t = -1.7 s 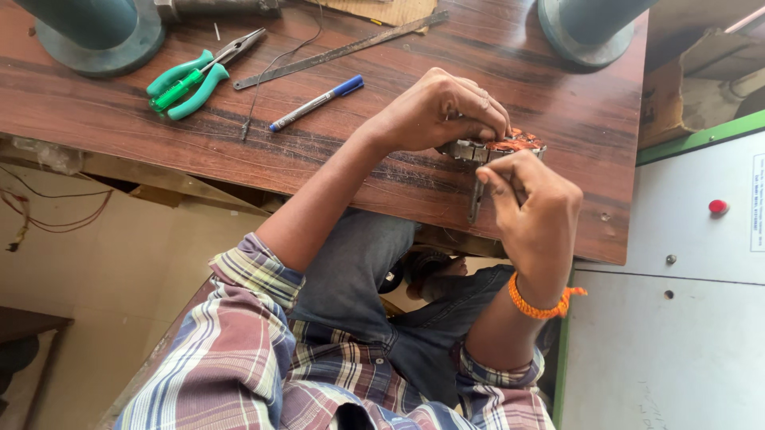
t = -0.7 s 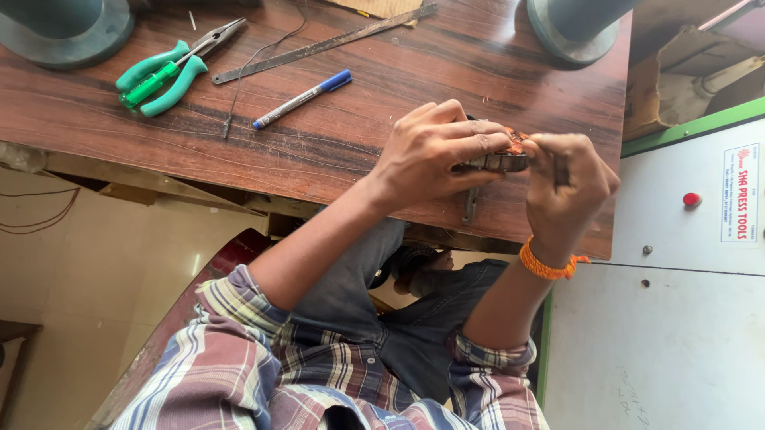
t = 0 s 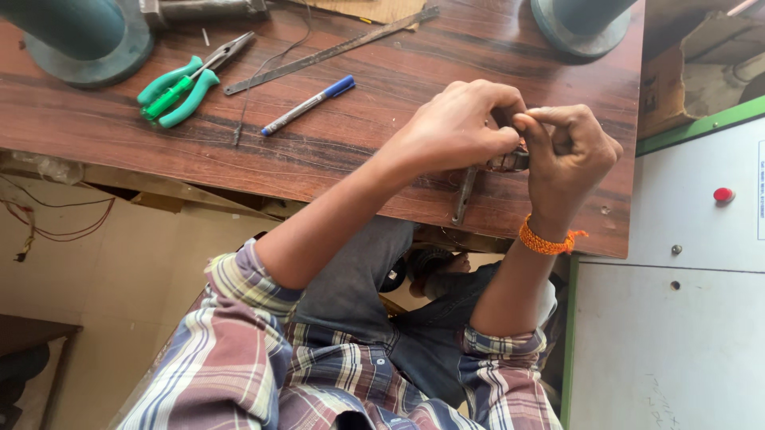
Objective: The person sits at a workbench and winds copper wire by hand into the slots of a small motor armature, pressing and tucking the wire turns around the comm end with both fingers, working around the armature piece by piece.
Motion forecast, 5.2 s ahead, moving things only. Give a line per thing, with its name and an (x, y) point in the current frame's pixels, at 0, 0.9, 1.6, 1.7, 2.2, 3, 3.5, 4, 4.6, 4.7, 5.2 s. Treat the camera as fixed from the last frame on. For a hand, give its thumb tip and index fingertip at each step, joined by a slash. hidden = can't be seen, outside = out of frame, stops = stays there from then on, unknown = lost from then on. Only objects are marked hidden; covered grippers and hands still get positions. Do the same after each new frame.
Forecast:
left hand: (514, 133)/(517, 121) (487, 155)/(497, 121) (506, 179)/(515, 135) (509, 178)/(511, 134) (517, 134)/(523, 122) (483, 138)/(499, 129) (510, 180)/(523, 141) (498, 176)/(508, 138) (496, 173)/(508, 138) (498, 179)/(507, 140) (510, 179)/(509, 139)
right hand: (518, 111)/(535, 114) (490, 197)/(486, 190) (526, 129)/(535, 132) (524, 126)/(535, 127) (523, 118)/(535, 123) (483, 197)/(481, 192) (532, 201)/(531, 194) (526, 137)/(536, 141) (543, 164)/(554, 167) (544, 162)/(554, 165) (530, 145)/(545, 151)

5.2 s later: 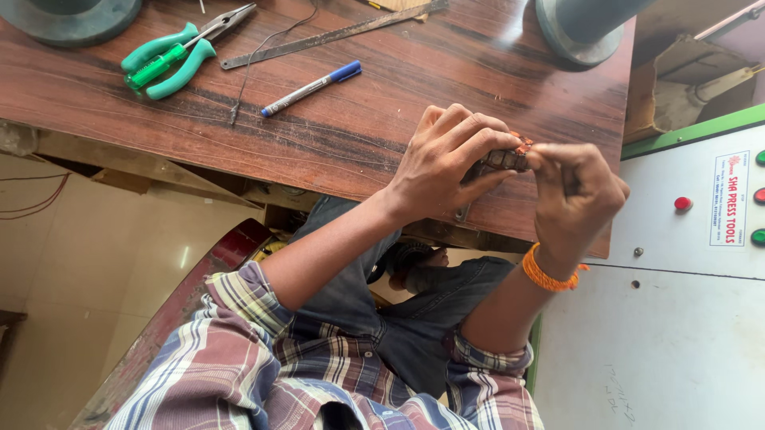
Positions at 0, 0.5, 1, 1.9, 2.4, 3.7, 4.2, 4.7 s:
left hand: (510, 178)/(514, 138) (519, 149)/(498, 136) (491, 135)/(508, 127) (493, 178)/(515, 136) (499, 177)/(513, 135) (478, 131)/(498, 128) (494, 140)/(509, 127) (506, 181)/(515, 141)
right hand: (532, 146)/(545, 152) (526, 112)/(540, 116) (507, 162)/(517, 161) (524, 190)/(529, 186) (529, 132)/(543, 144) (495, 167)/(503, 162) (483, 193)/(482, 186) (542, 159)/(552, 159)

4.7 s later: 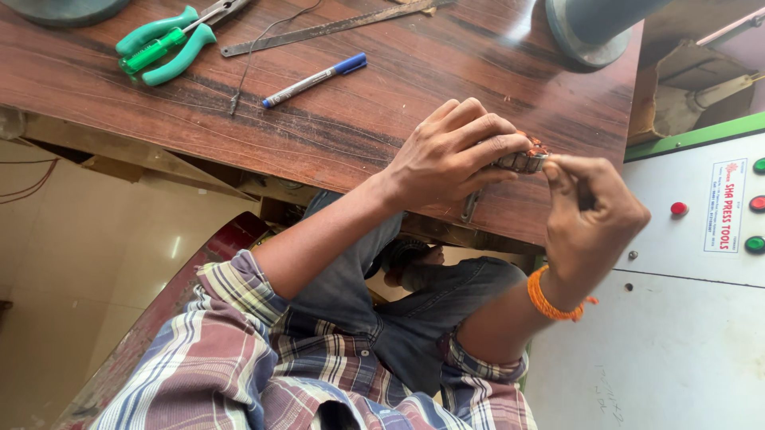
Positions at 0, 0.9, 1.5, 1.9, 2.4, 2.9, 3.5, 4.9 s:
motor armature with copper windings: (504, 159) (502, 153) (497, 148) (503, 157) (501, 158) (505, 156) (494, 144) (498, 159)
left hand: (512, 181)/(523, 141) (527, 134)/(524, 127) (489, 131)/(507, 129) (509, 180)/(536, 141) (508, 175)/(526, 142) (530, 143)/(520, 132) (488, 133)/(505, 129) (510, 176)/(522, 132)
right hand: (549, 160)/(559, 160) (537, 127)/(551, 133) (481, 188)/(481, 184) (518, 200)/(517, 193) (533, 136)/(546, 148) (535, 117)/(553, 124) (492, 178)/(504, 171) (525, 141)/(537, 144)

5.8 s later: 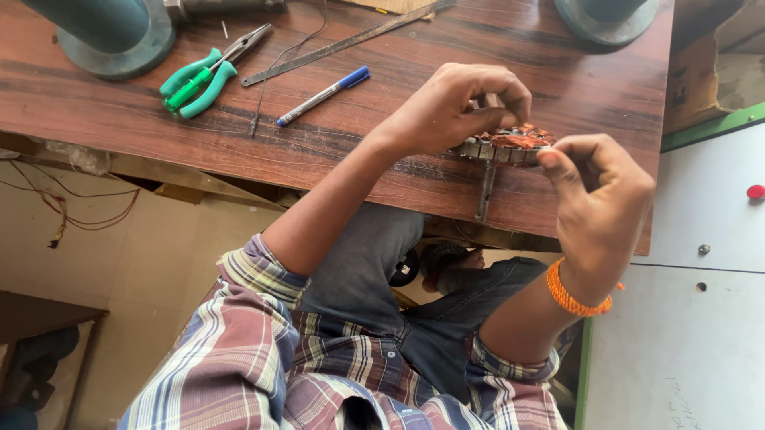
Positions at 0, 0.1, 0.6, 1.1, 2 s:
left hand: (515, 123)/(524, 112) (506, 127)/(516, 119) (504, 131)/(516, 125) (507, 145)/(516, 133) (512, 166)/(528, 126)
right hand: (541, 147)/(552, 156) (529, 160)/(539, 161) (501, 178)/(504, 167) (504, 207)/(498, 204) (542, 120)/(558, 131)

